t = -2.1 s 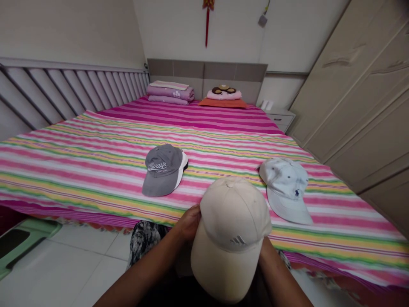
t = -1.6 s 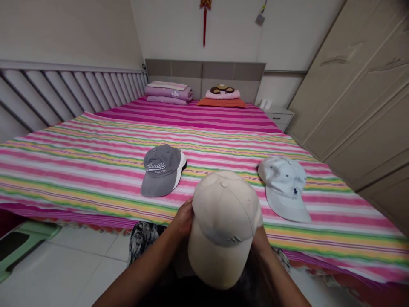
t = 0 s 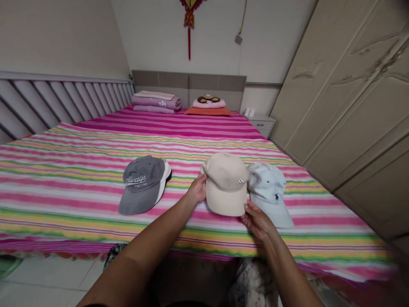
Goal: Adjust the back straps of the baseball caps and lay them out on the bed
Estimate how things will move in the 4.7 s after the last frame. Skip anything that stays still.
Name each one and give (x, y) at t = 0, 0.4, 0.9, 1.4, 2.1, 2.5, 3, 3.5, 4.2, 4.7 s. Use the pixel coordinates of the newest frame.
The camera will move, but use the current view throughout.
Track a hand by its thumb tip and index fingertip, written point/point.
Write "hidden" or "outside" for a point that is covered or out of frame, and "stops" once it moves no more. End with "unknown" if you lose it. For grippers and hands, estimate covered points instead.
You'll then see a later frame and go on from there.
beige baseball cap: (226, 182) (226, 182) (229, 188) (228, 190) (217, 191) stops
gray 'Always' baseball cap: (141, 184) (141, 184) (141, 184) (141, 184) (141, 184) (141, 184) (125, 182) (122, 181) (165, 222) (167, 241)
left hand: (209, 174)/(210, 171) (217, 187)/(213, 179) (220, 194)/(217, 184) unknown
right hand: (241, 206)/(243, 201) (240, 201)/(243, 200) (248, 211)/(246, 204) (234, 214)/(243, 206) (213, 237)/(211, 230) (209, 234)/(208, 229) (197, 207)/(195, 205) (192, 244)/(194, 249) (188, 207)/(182, 206) (195, 216)/(190, 218)

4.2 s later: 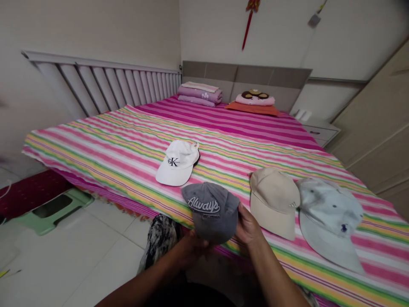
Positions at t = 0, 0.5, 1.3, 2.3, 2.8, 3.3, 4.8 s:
gray 'Always' baseball cap: (212, 211) (212, 228) (215, 231) (231, 247) (237, 259) (236, 268) (228, 266)
left hand: (209, 246)/(211, 231) (193, 221)/(197, 211) (180, 197)/(189, 194) (205, 211)/(213, 194) (217, 217)/(223, 207) (227, 220)/(229, 215) (234, 207)/(233, 205)
right hand: (238, 204)/(229, 201) (240, 215)/(233, 214) (259, 222)/(250, 218) (277, 232)/(261, 224) (301, 240)/(283, 232) (298, 236)/(289, 238) (249, 212)/(245, 218)

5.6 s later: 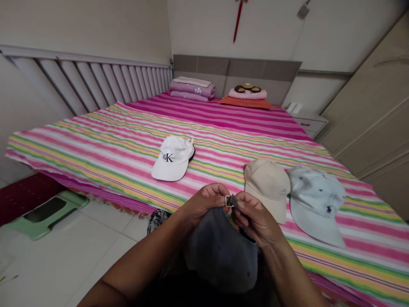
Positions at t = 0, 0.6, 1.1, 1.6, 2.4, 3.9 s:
left hand: (228, 199)/(228, 198) (229, 198)/(227, 197) (228, 199)/(227, 196) (230, 199)/(226, 194) (226, 200)/(224, 203) (232, 212)/(232, 209)
right hand: (237, 201)/(236, 205) (235, 201)/(234, 209) (235, 204)/(233, 209) (235, 201)/(235, 204) (231, 211)/(232, 206) (241, 198)/(241, 204)

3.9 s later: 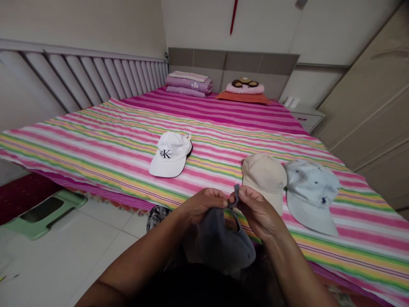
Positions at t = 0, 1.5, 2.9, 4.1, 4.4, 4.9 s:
left hand: (229, 205)/(229, 202) (230, 204)/(225, 203) (230, 204)/(227, 203) (225, 205)/(223, 200) (225, 201)/(224, 201) (220, 199)/(218, 199)
right hand: (238, 191)/(238, 198) (236, 196)/(239, 199) (234, 201)/(237, 199) (228, 209)/(226, 206) (230, 208)/(227, 208) (235, 204)/(233, 201)

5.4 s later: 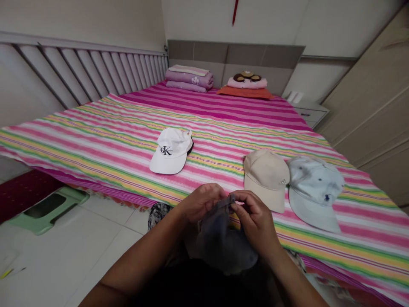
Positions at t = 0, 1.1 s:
left hand: (219, 189)/(223, 196) (221, 203)/(221, 204)

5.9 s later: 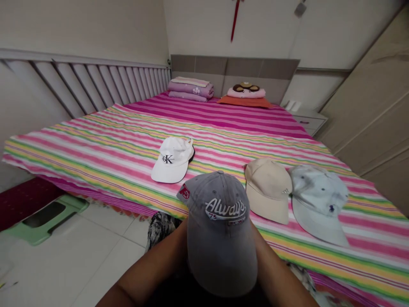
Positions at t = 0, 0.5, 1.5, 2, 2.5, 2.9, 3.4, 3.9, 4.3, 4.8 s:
gray 'Always' baseball cap: hidden (221, 225) (220, 179) (227, 173) (224, 180) stops
white CK baseball cap: (173, 159) (173, 159) (173, 159) (173, 159) (173, 159) (173, 159) (173, 159) (172, 159) (158, 159) (158, 145)

